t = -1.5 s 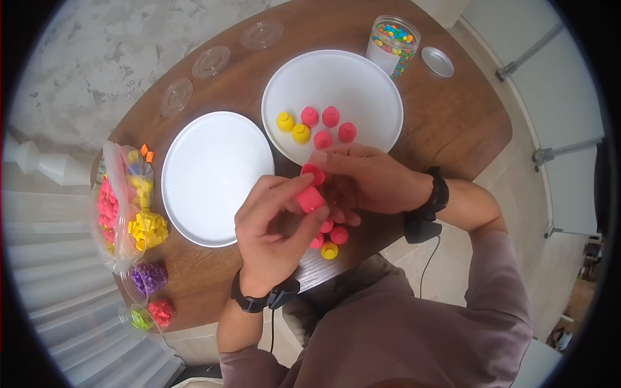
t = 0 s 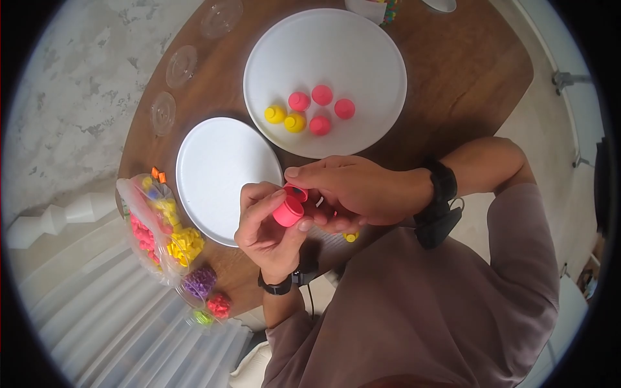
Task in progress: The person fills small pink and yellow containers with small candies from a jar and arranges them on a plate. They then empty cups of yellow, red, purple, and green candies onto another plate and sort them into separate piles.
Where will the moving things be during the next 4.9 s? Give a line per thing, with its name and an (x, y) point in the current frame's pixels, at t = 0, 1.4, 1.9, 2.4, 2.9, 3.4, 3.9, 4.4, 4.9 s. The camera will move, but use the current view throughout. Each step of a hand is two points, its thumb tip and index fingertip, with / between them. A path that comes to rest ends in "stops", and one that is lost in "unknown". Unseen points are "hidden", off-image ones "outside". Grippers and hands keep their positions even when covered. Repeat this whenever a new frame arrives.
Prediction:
small pink bottle-shaped container: (290, 208) (271, 202) (276, 202) (287, 90) (344, 76) stops
small pink bottle-shaped container: hidden hidden hidden (343, 184) (343, 184) (343, 184) (343, 184) (340, 191) (337, 195)
left hand: (313, 220)/(282, 190) (286, 207)/(255, 186) (285, 211)/(258, 190) (297, 203)/(262, 173) (310, 199)/(302, 183) (309, 199)/(303, 183) unknown
right hand: (290, 173)/(312, 210) (275, 225)/(260, 201) (273, 219)/(274, 200) (291, 112)/(288, 94) (363, 83)/(354, 66) (369, 185)/(352, 175) (365, 183)/(349, 172) (361, 191)/(352, 181) (357, 198)/(344, 186)

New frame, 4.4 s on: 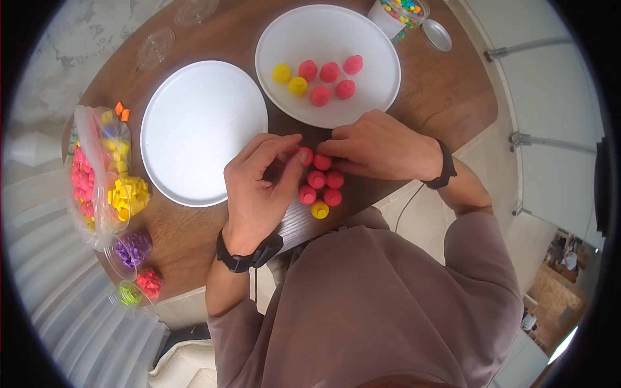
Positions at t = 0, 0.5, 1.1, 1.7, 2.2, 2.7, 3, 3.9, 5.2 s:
small pink bottle-shaped container: (322, 161) (318, 165) (310, 142) (274, 144) (287, 153) (287, 142) (286, 142) (286, 147) (290, 152)
left hand: (299, 156)/(297, 139) (295, 157)/(298, 138) (291, 161)/(293, 138) (280, 159)/(266, 119) (295, 163)/(282, 132) (292, 157)/(280, 125) (293, 157)/(281, 125) (292, 160)/(283, 127) (299, 168)/(283, 134)
right hand: (343, 165)/(337, 154) (338, 171)/(329, 157) (320, 162)/(310, 139) (276, 151)/(276, 149) (284, 135)/(285, 157) (281, 139)/(287, 147) (284, 138)/(286, 143) (290, 142)/(284, 143) (297, 149)/(286, 143)

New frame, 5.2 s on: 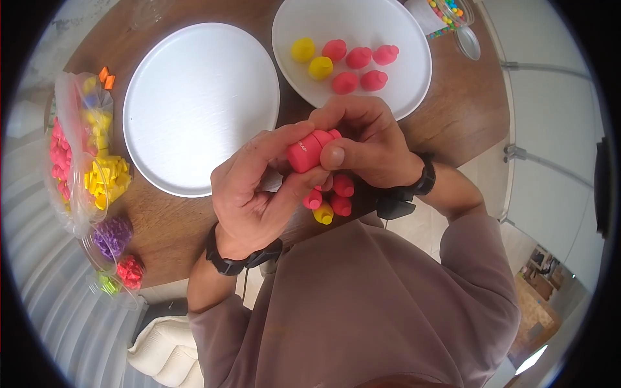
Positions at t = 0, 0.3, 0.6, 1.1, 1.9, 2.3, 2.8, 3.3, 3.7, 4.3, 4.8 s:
left hand: (316, 169)/(304, 125) (307, 167)/(301, 127) (316, 171)/(302, 127) (307, 169)/(301, 130) (322, 177)/(303, 131) (324, 180)/(303, 133) (308, 170)/(300, 131) (306, 167)/(297, 129) (321, 168)/(301, 125) (315, 160)/(301, 121) (310, 160)/(305, 116)
right hand: (325, 150)/(309, 139) (329, 155)/(307, 137) (331, 156)/(308, 136) (329, 156)/(308, 139) (328, 155)/(307, 141) (329, 158)/(307, 143) (329, 149)/(303, 138) (328, 135)/(297, 136) (323, 136)/(299, 138) (320, 132)/(294, 136) (324, 127)/(294, 127)

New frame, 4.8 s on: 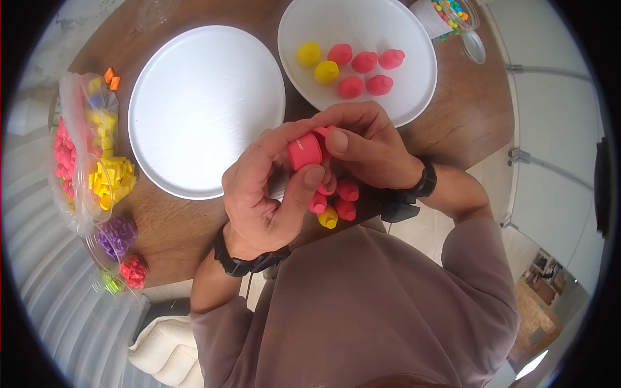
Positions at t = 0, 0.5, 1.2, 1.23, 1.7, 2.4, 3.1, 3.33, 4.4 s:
right hand: (329, 133)/(300, 132) (332, 145)/(300, 133) (330, 145)/(300, 135) (330, 144)/(301, 135) (332, 145)/(302, 135) (342, 139)/(306, 130) (328, 150)/(312, 130) (328, 150)/(321, 137) (333, 148)/(328, 131)

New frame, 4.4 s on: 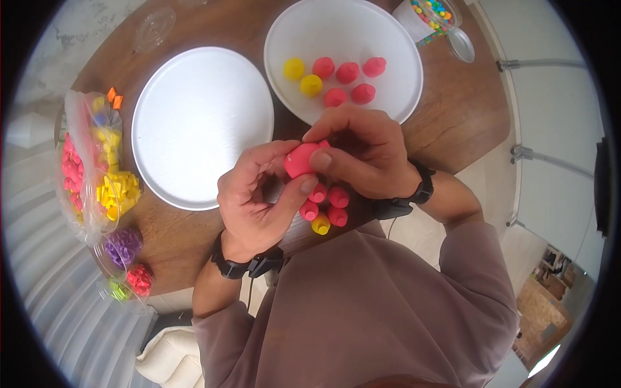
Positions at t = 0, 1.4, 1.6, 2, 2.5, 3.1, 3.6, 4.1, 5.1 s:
small pink bottle-shaped container: (305, 158) (423, 15) (440, 11) stops
small pink bottle-shaped container: hidden (311, 175) (311, 175) (311, 175) (311, 175) (304, 175) (303, 165) (301, 152) (292, 153)
left hand: (309, 182)/(295, 144) (305, 173)/(299, 146) (305, 174)/(301, 149) (306, 176)/(303, 152) (300, 162)/(294, 145) (281, 152)/(278, 137) (273, 153)/(264, 127) (281, 161)/(267, 136) (310, 167)/(298, 127)
right hand: (315, 158)/(310, 143) (443, 15)/(441, 13) (455, 17)/(453, 16) (456, 19)/(455, 15) (412, 35)/(408, 28) (326, 213)/(316, 195) (309, 192)/(302, 180) (314, 132)/(307, 128) (305, 148)/(300, 155)

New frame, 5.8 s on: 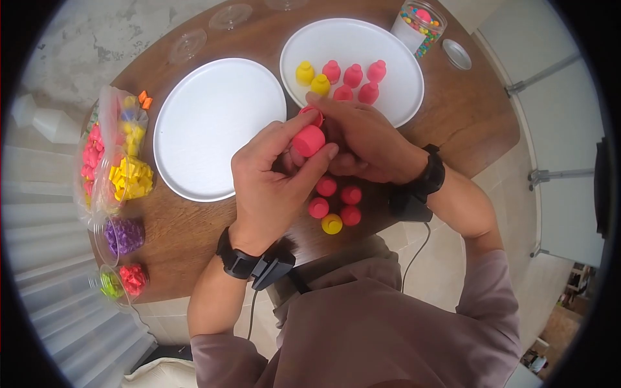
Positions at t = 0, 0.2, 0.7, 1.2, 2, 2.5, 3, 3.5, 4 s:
small pink bottle-shaped container: (310, 136) (303, 134) (289, 139) (292, 134) (284, 149) (279, 120) (361, 23) (402, 90) (385, 88)
left hand: (325, 152)/(315, 114) (322, 148)/(310, 113) (315, 140)/(303, 117) (314, 138)/(302, 114) (303, 145)/(291, 111) (301, 131)/(274, 89) (247, 115)/(235, 89) (292, 296)/(288, 291) (240, 261)/(247, 259)
right hand: (316, 98)/(310, 133) (314, 100)/(312, 135) (347, 77)/(328, 94) outside (315, 123)/(317, 143) (321, 104)/(317, 123) (402, 20)/(371, 31) (404, 79)/(420, 88) (430, 169)/(430, 165)

